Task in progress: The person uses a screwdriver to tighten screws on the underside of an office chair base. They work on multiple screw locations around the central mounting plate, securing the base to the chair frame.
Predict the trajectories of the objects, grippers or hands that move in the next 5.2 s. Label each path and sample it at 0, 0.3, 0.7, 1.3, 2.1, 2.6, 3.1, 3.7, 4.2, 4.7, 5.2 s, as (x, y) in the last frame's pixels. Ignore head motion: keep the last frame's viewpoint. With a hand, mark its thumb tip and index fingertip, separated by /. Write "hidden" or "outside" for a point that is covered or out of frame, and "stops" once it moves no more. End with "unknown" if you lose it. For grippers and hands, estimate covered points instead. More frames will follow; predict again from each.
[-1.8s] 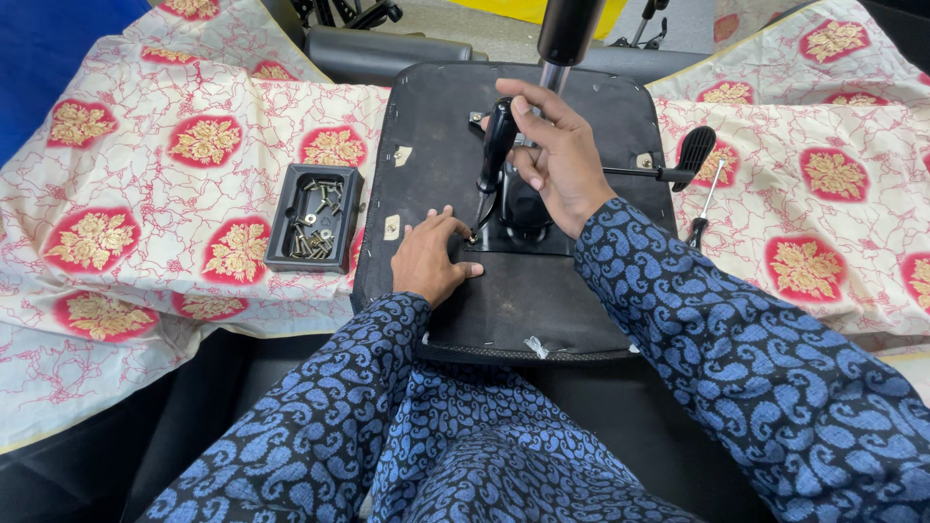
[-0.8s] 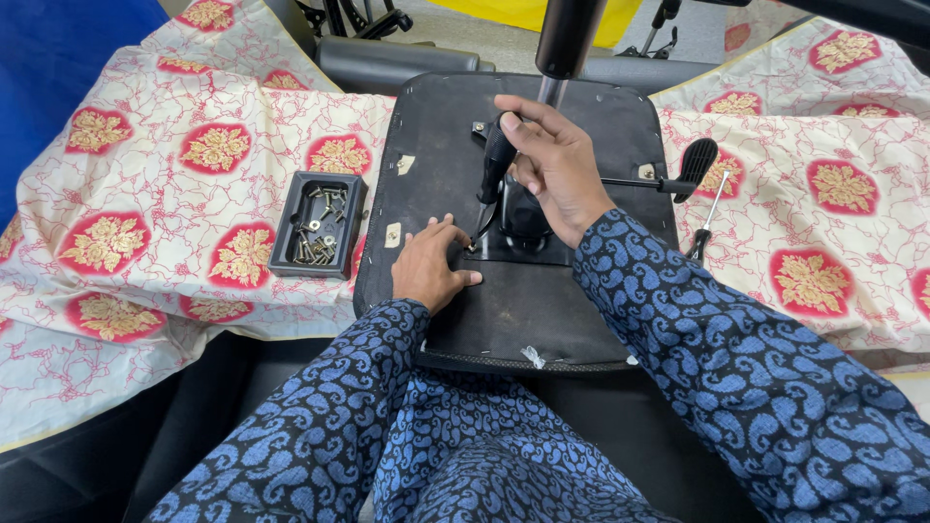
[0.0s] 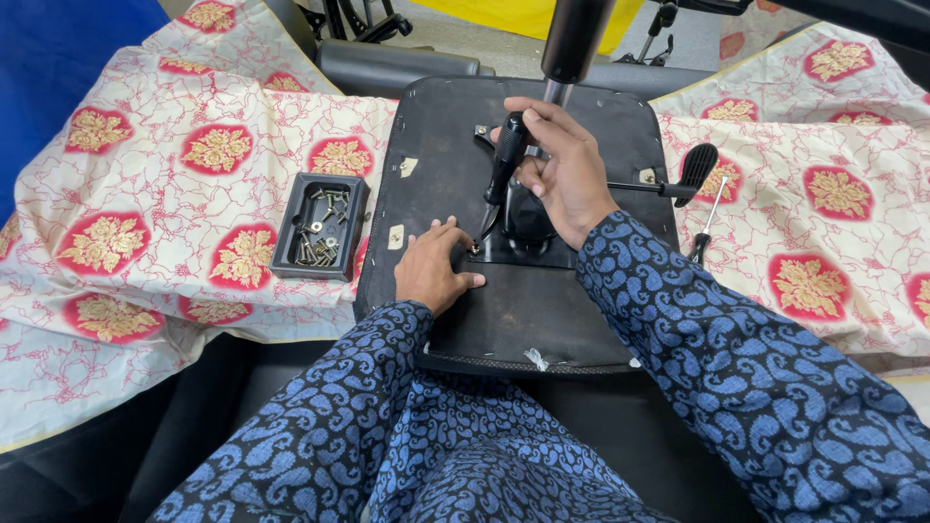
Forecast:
right hand: (531, 112)/(508, 106) (516, 120)/(503, 108) (507, 123)/(499, 108) (512, 120)/(503, 108) (537, 117)/(514, 107) (540, 115)/(514, 105) (534, 115)/(512, 101) (529, 115)/(509, 100) (516, 118)/(503, 107) (514, 122)/(503, 108) (522, 113)/(506, 104)

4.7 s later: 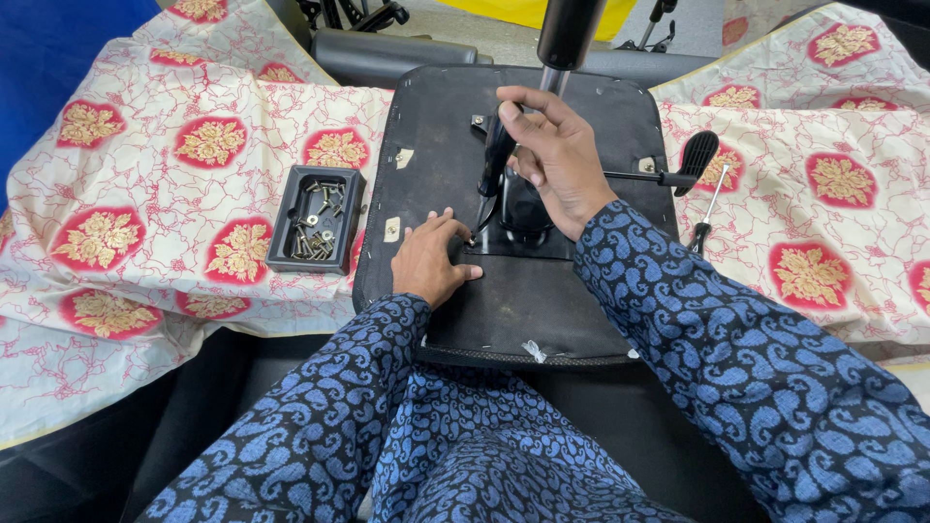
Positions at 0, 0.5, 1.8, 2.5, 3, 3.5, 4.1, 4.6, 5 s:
right hand: (507, 111)/(496, 97) (515, 102)/(499, 93) (512, 105)/(499, 89) (508, 111)/(500, 93) (520, 99)/(506, 93) (523, 101)/(502, 93) (532, 100)/(509, 96) (525, 102)/(503, 98) (515, 103)/(500, 96)

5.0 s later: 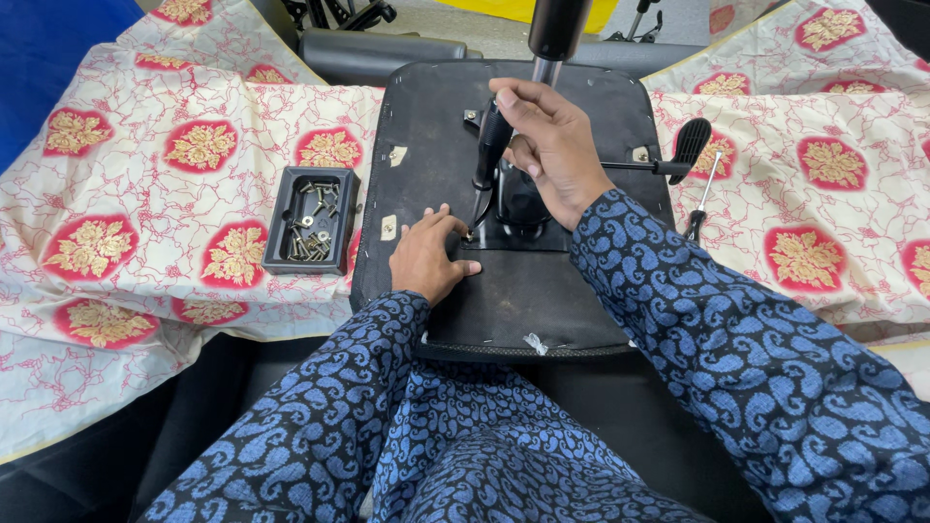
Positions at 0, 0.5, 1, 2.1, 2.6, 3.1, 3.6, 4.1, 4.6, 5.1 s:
right hand: (505, 96)/(489, 90) (496, 103)/(490, 90) (504, 95)/(491, 87) (526, 92)/(501, 87) (525, 92)/(498, 82) (526, 92)/(500, 77) (516, 95)/(503, 76) (507, 96)/(496, 77) (507, 95)/(494, 81) (498, 100)/(488, 80)

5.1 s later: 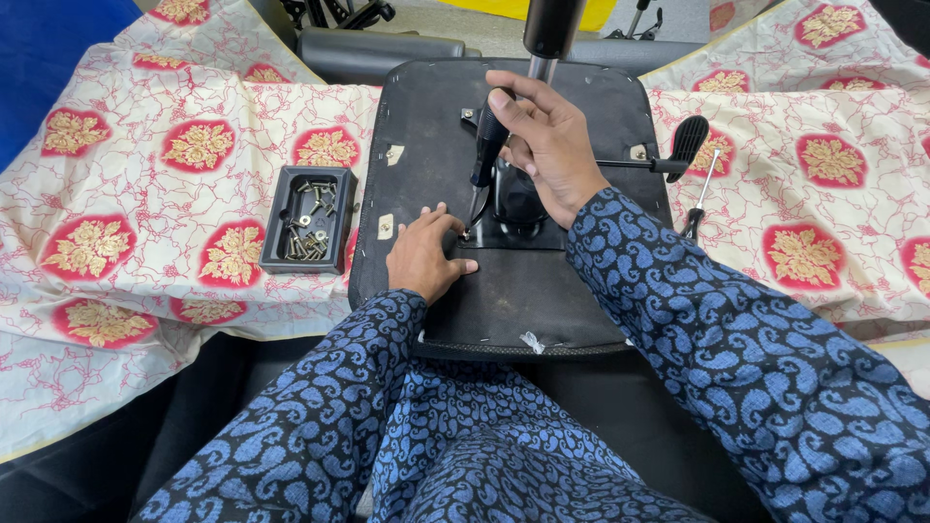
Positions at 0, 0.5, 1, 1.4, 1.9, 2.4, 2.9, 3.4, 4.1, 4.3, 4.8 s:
right hand: (495, 100)/(486, 80) (508, 93)/(494, 84) (524, 88)/(497, 77) (508, 92)/(494, 73) (499, 98)/(492, 83) (512, 89)/(498, 80) (519, 87)/(498, 74) (514, 90)/(497, 72) (527, 90)/(506, 67) (518, 83)/(497, 81) (517, 91)/(498, 77)

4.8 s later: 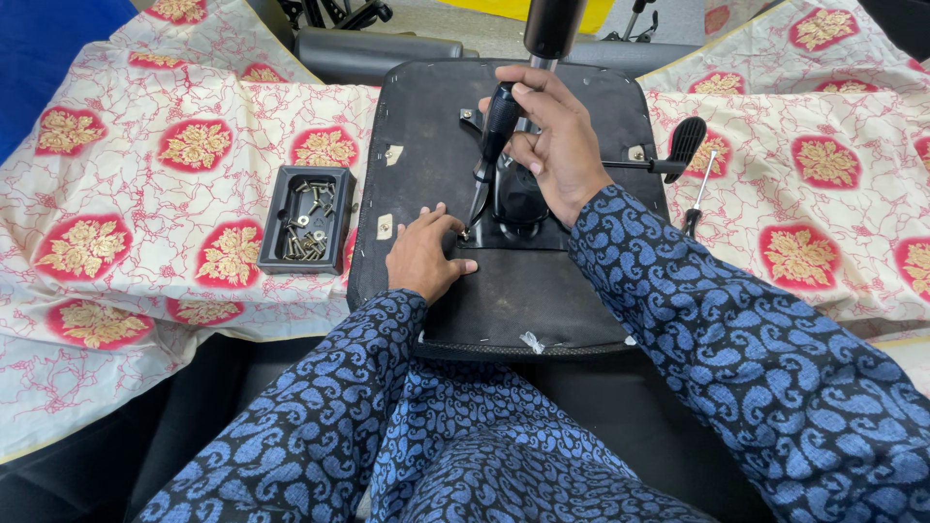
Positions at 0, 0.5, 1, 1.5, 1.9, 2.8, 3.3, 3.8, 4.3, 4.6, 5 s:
right hand: (518, 90)/(499, 76) (515, 90)/(496, 75) (518, 89)/(494, 74) (517, 94)/(500, 68) (508, 91)/(495, 75) (509, 89)/(496, 80) (504, 90)/(494, 80) (501, 90)/(493, 80) (498, 96)/(489, 77) (520, 90)/(500, 78) (519, 89)/(494, 75)

